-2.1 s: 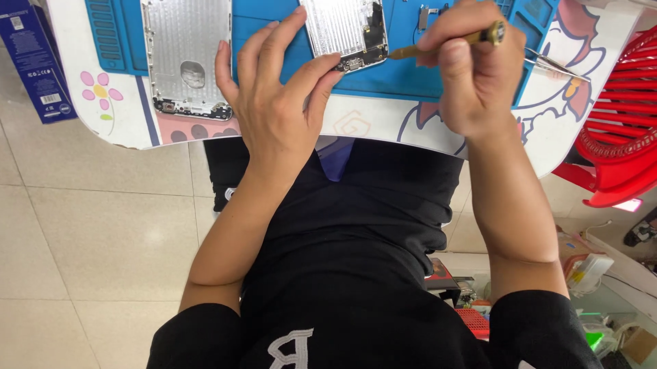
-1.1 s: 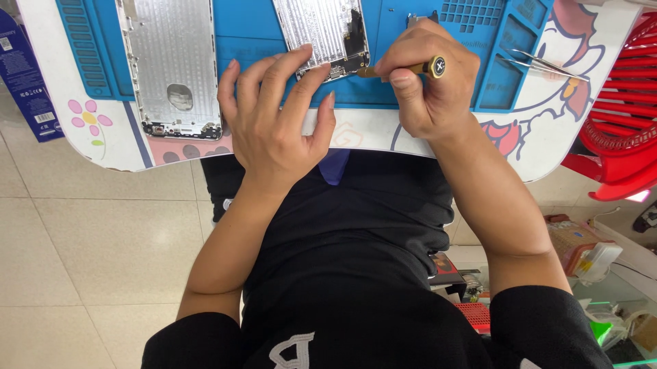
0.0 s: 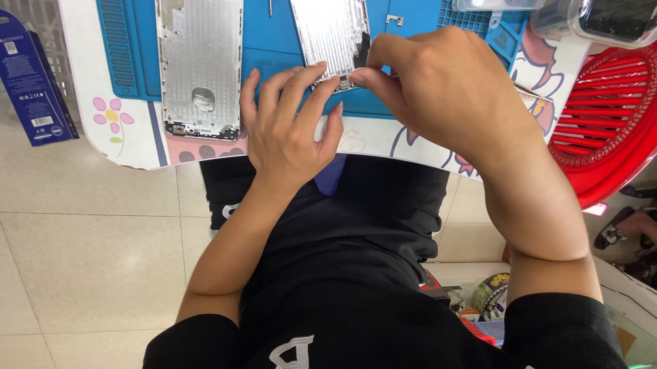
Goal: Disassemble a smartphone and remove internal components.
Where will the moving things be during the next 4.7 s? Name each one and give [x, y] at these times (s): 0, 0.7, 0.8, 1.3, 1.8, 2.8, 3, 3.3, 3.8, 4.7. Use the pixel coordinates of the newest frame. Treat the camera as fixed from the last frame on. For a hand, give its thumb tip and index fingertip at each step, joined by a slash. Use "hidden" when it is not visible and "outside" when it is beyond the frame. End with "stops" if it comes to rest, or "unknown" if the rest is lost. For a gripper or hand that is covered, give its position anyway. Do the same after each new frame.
gold precision screwdriver: hidden hidden [368, 81] [369, 82] [393, 81] [431, 81] [427, 79] [434, 74] [446, 59] [472, 48]
left hand: [337, 108]/[333, 80] [336, 111]/[331, 82] [336, 111]/[333, 82] [336, 110]/[333, 81] [337, 111]/[333, 82] [341, 105]/[338, 80] [341, 107]/[336, 80] [341, 106]/[337, 79] [391, 119]/[388, 59] [398, 100]/[395, 52]
right hand: [358, 79]/[383, 72] [364, 89]/[349, 72] [359, 95]/[369, 66] [361, 86]/[351, 53] [363, 80]/[360, 59] [414, 83]/[417, 78] [409, 79]/[414, 77] [423, 65]/[424, 68] [441, 49]/[441, 54] [471, 37]/[472, 41]

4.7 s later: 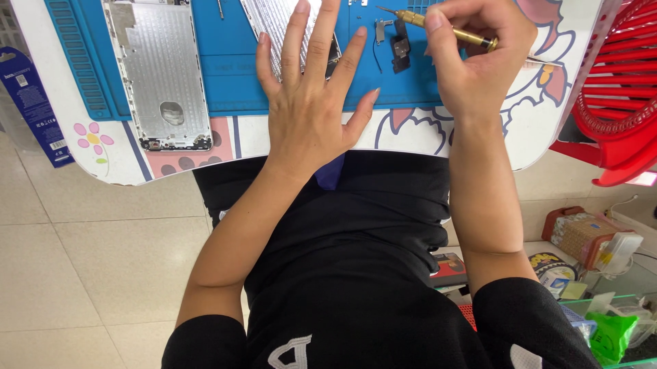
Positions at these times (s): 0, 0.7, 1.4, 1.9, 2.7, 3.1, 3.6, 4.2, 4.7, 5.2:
gold precision screwdriver: [441, 27] [381, 57] [341, 76] [342, 75] [346, 72] [342, 75] [343, 73] [346, 74] [341, 77] [298, 90]
phone assembly with shiny metal plate and black circuitry: [287, 29] [285, 37] [283, 41] [284, 42] [284, 38] [284, 38] [284, 39] [285, 40] [286, 40] [278, 38]
left hand: [370, 93]/[358, 43] [326, 119]/[283, 62] [313, 110]/[279, 65] [314, 110]/[281, 68] [314, 111]/[281, 67] [314, 111]/[283, 67] [315, 111]/[284, 69] [314, 111]/[283, 67] [314, 110]/[283, 66] [309, 116]/[281, 70]
right hand: [438, 15]/[440, 19] [373, 59]/[371, 52] [329, 76]/[329, 72] [334, 76]/[334, 70] [340, 73]/[338, 66] [333, 73]/[334, 71] [335, 72]/[335, 70] [334, 72]/[336, 71] [320, 74]/[332, 72] [280, 97]/[292, 85]

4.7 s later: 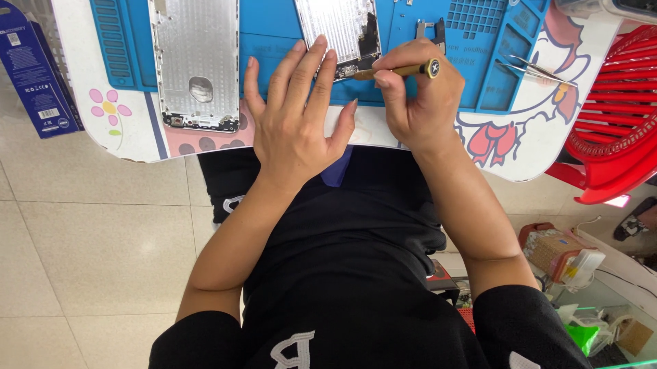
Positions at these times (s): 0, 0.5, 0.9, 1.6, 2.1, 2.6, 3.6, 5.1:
gold precision screwdriver: [394, 72] [358, 80] hidden hidden hidden hidden [433, 67] [453, 59]
phone assembly with shiny metal plate and black circuitry: [339, 27] [331, 23] [321, 16] [322, 17] [326, 23] [331, 24] [336, 33] outside
left hand: [354, 103]/[331, 53] [347, 108]/[329, 57] [347, 108]/[326, 76] [345, 107]/[328, 60] [343, 106]/[328, 62] [344, 106]/[328, 65] [346, 104]/[327, 59] [396, 94]/[398, 31]
right hand: [374, 66]/[384, 65] [337, 84]/[353, 73] [338, 68]/[341, 51] [352, 86]/[333, 52] [349, 75]/[351, 51] [349, 98]/[348, 61] [426, 69]/[416, 48] [445, 43]/[448, 48]

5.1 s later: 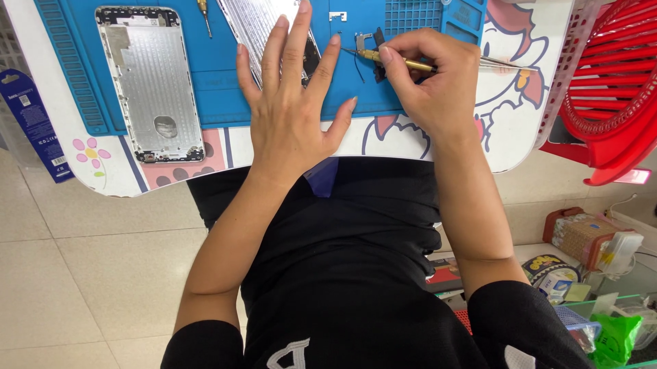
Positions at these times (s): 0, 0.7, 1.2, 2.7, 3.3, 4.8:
gold precision screwdriver: [395, 59] [395, 60] [410, 57] [333, 76] [315, 91] hidden
phone assembly with shiny metal plate and black circuitry: [267, 27] [267, 35] [270, 37] [270, 60] [271, 58] [260, 62]
left hand: [352, 100]/[338, 42] [344, 99]/[333, 46] [343, 102]/[330, 51] [279, 121]/[259, 79] [280, 118]/[262, 76] [287, 123]/[261, 81]
right hand: [384, 47]/[389, 50] [390, 47]/[390, 49] [406, 42]/[409, 49] [322, 80]/[322, 70] [294, 91]/[299, 85] [245, 121]/[243, 86]

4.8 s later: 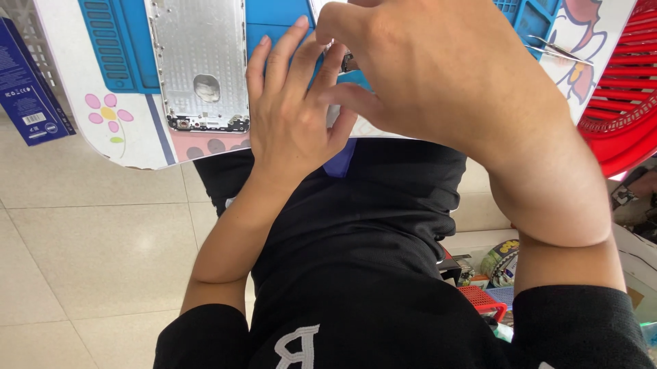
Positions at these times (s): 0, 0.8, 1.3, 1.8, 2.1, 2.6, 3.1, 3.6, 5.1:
gold precision screwdriver: hidden hidden [402, 46] [466, 51] [435, 71] [417, 78] [426, 70] [474, 21] [472, 56]
phone assembly with shiny metal plate and black circuitry: [339, 21] [336, 16] [350, 20] [358, 20] [363, 19] [364, 21] [361, 23] [365, 1] [365, 1]
left hand: [353, 95]/[338, 44] [349, 88]/[337, 43] [352, 86]/[342, 38] [359, 88]/[353, 46] [377, 96]/[357, 57] [364, 83]/[358, 71] [339, 66]/[342, 43] [342, 58]/[350, 35] [423, 74]/[404, 77]
right hand: [338, 87]/[347, 44] [377, 47]/[375, 30] [399, 49]/[395, 31] [463, 58]/[465, 44] [434, 76]/[430, 60] [411, 83]/[410, 72] [422, 74]/[426, 66] [470, 17]/[483, 12] [461, 47]/[472, 42]

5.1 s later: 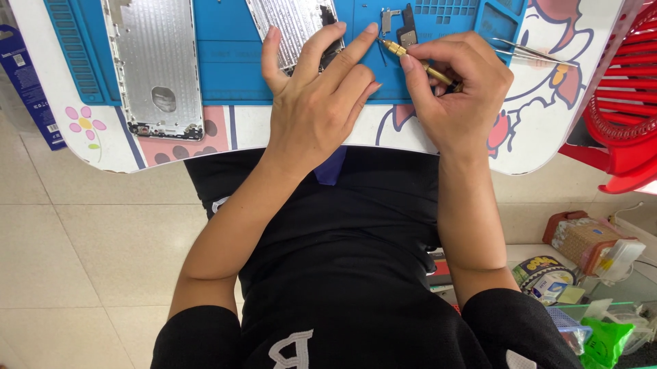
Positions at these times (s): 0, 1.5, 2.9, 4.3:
gold precision screwdriver: [419, 64] [443, 58] [439, 62] [428, 65]
left hand: [373, 84]/[355, 88] [386, 110]/[377, 98] [369, 59]/[367, 55] [379, 52]/[379, 34]
right hand: [408, 54]/[415, 50] [430, 48]/[442, 46] [433, 52]/[442, 48] [422, 57]/[430, 56]

